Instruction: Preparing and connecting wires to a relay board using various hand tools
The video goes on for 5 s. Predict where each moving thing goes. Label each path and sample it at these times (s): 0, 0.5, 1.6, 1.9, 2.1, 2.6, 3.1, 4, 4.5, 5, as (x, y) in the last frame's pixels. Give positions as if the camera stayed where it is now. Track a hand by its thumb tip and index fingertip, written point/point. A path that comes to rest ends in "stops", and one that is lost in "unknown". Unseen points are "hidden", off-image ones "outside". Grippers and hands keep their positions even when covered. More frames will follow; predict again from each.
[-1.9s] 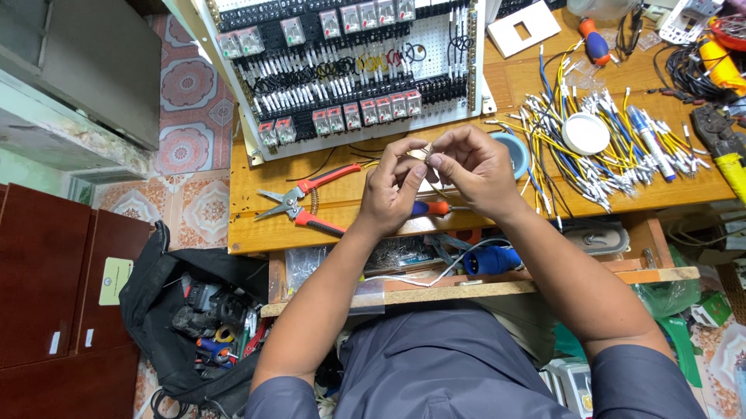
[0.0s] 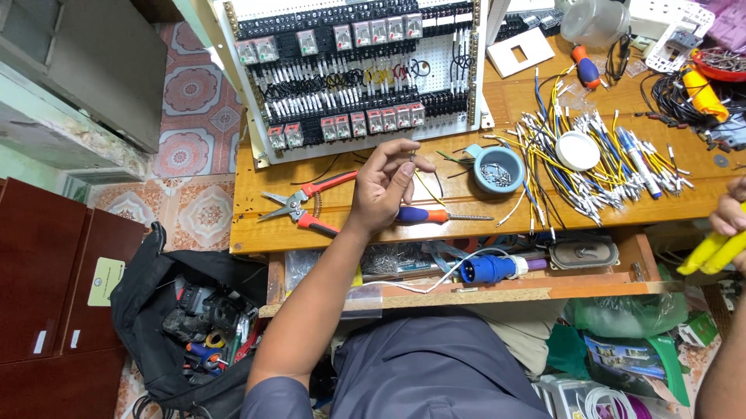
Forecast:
yellow-handled crimping pliers: (716, 247) (609, 160) (485, 187) (485, 187) (486, 187) (483, 191) (484, 189) (490, 200) (498, 239) (528, 252)
short thin black wire: (404, 163) (399, 170) hidden hidden hidden hidden hidden (315, 162) (372, 152) (406, 245)
left hand: (412, 166)/(416, 149) (408, 173)/(415, 156) (401, 209)/(410, 199) (401, 210)/(409, 199) (401, 210)/(410, 201) (401, 211)/(411, 202) (401, 206)/(412, 193) (416, 225)/(424, 205) (426, 236)/(438, 216) (452, 245)/(461, 206)
right hand: outside/(745, 179) (612, 193)/(606, 129) (525, 189)/(487, 151) (527, 187)/(488, 149) (526, 186)/(488, 148) (513, 181)/(495, 163) (522, 193)/(502, 172) (534, 201)/(541, 185) (549, 266)/(515, 223) (572, 289)/(543, 235)

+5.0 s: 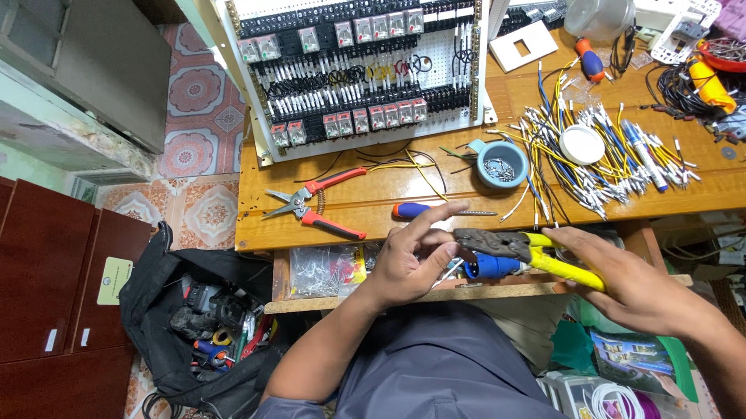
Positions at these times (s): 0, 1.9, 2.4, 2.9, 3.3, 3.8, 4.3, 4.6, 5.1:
yellow-handled crimping pliers: (532, 250) hidden hidden hidden (700, 147) stops
short thin black wire: (408, 244) (315, 201) (343, 208) (376, 231) (386, 241) (384, 234) (252, 229) (251, 248) (310, 248)
left hand: (454, 244)/(463, 204) (294, 178)/(299, 177) (313, 177)/(318, 172) (350, 201)/(355, 199) (353, 209)/(355, 209) (360, 211)/(363, 211) (259, 228)/(262, 223) (245, 237)/(256, 237) (346, 255)/(352, 257)

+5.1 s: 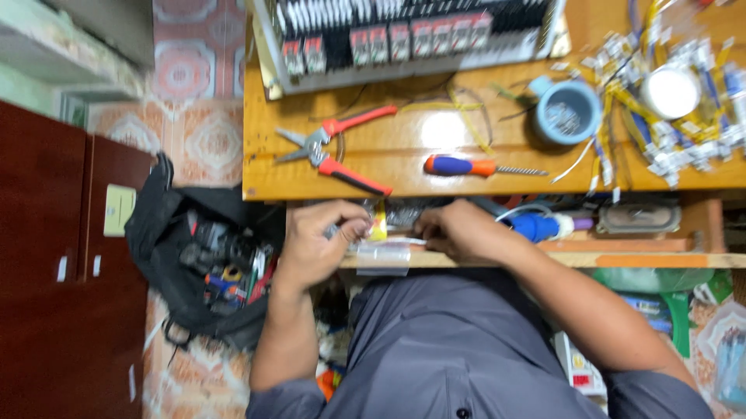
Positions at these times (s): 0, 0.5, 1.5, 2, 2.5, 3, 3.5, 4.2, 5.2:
short thin black wire: (324, 207) (392, 209) (422, 213) (375, 184) (412, 163) (467, 86) (461, 94) (456, 96) (465, 109)
short white sleeve tube: (404, 241) (439, 211) (457, 245) (447, 211) (439, 177) (484, 87) (475, 94) (466, 98) (473, 120)
left hand: (366, 217)/(373, 218) (415, 208)/(417, 202) (449, 227)/(445, 200) (415, 182)/(407, 175) (435, 171)/(434, 146) (462, 83)/(471, 89) (463, 96)/(473, 87) (461, 99)/(463, 98) (470, 111)/(476, 112)
right hand: (426, 246)/(423, 237) (465, 216)/(455, 210) (475, 240)/(477, 254) (470, 159)/(479, 135) (443, 171)/(437, 167) (493, 84)/(494, 65) (488, 94)/(486, 79) (469, 109)/(473, 91) (480, 103)/(481, 104)

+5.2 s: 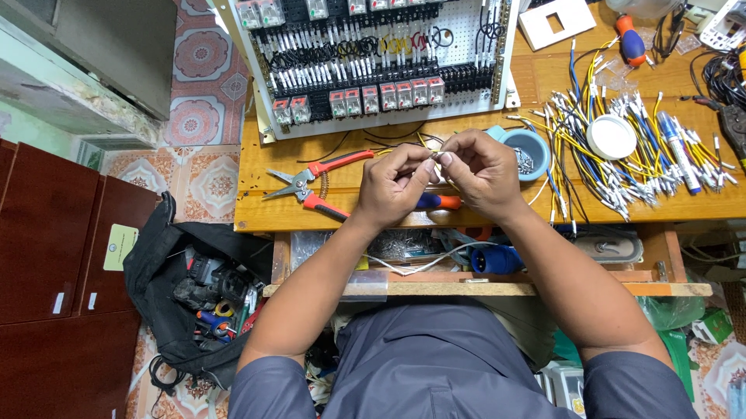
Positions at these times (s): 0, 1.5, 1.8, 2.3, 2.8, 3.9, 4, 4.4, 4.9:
short white sleeve tube: (436, 166) (417, 172) (417, 174) (416, 174) (424, 166) stops
left hand: (433, 159)/(438, 160) (431, 165)/(439, 159) (430, 167)/(436, 161) (432, 166)/(438, 160) (430, 169)/(434, 163) (422, 154)/(423, 151) (424, 155)/(425, 152) (427, 156)/(426, 154) (429, 159)/(429, 157)

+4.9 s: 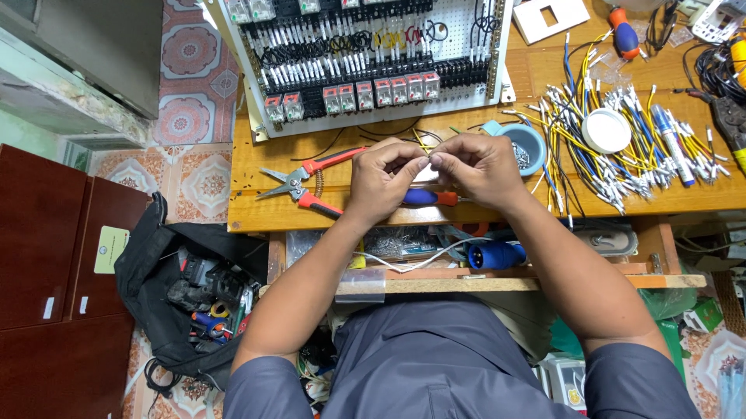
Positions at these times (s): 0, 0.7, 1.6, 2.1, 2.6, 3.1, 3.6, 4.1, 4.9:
short white sleeve tube: (423, 158) (420, 150) (426, 161) (426, 166) (427, 170) (427, 173) (425, 162) (422, 158) (431, 158)
right hand: (431, 155)/(429, 155) (441, 147)/(437, 142) (436, 149)/(434, 145) (437, 152)/(435, 143) (434, 158)/(432, 154) (429, 160)/(428, 156) (442, 145)/(438, 141) (438, 147)/(435, 143) (441, 147)/(440, 150)

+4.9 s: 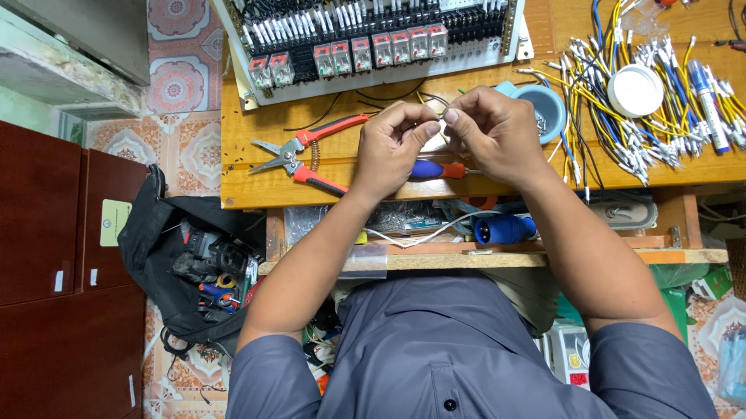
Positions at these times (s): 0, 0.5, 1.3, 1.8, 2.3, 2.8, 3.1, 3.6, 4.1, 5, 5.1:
short white sleeve tube: (436, 126) (422, 131) (432, 117) (438, 115) (446, 129) (444, 127) (446, 129) (441, 124) (443, 120) (421, 137) (420, 138)
right hand: (447, 113)/(446, 117) (453, 105)/(456, 126) (450, 106)/(452, 101) (446, 110)/(444, 111) (455, 113)/(457, 116) (450, 115)/(452, 118) (459, 117)/(461, 119) (452, 111)/(449, 110) (458, 106)/(454, 102) (450, 123)/(450, 125) (452, 125)/(452, 128)

